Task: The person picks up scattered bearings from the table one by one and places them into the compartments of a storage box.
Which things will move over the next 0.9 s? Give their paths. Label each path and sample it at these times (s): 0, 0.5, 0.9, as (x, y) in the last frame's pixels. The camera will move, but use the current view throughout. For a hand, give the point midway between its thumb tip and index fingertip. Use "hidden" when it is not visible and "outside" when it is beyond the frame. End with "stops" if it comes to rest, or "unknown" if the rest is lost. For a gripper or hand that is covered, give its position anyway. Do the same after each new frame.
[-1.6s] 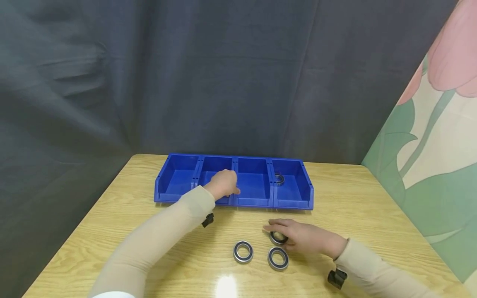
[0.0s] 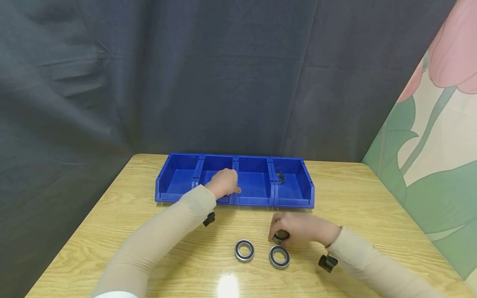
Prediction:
black and silver ring bearing: (281, 235) (274, 191) (259, 146)
right hand: (283, 241) (273, 198) (259, 152)

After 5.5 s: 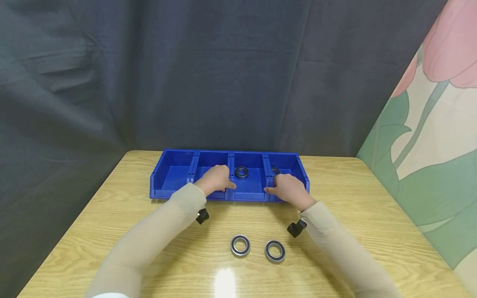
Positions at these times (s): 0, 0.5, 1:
left hand: (237, 189) (239, 195) (239, 231)

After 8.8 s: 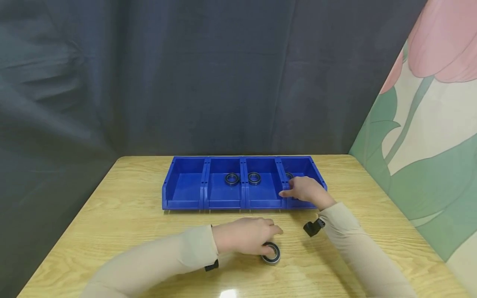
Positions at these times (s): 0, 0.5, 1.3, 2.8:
black and silver ring bearing: (271, 253) (272, 258) (272, 259) (215, 171)
left hand: (283, 243) (285, 266) (280, 265) (225, 177)

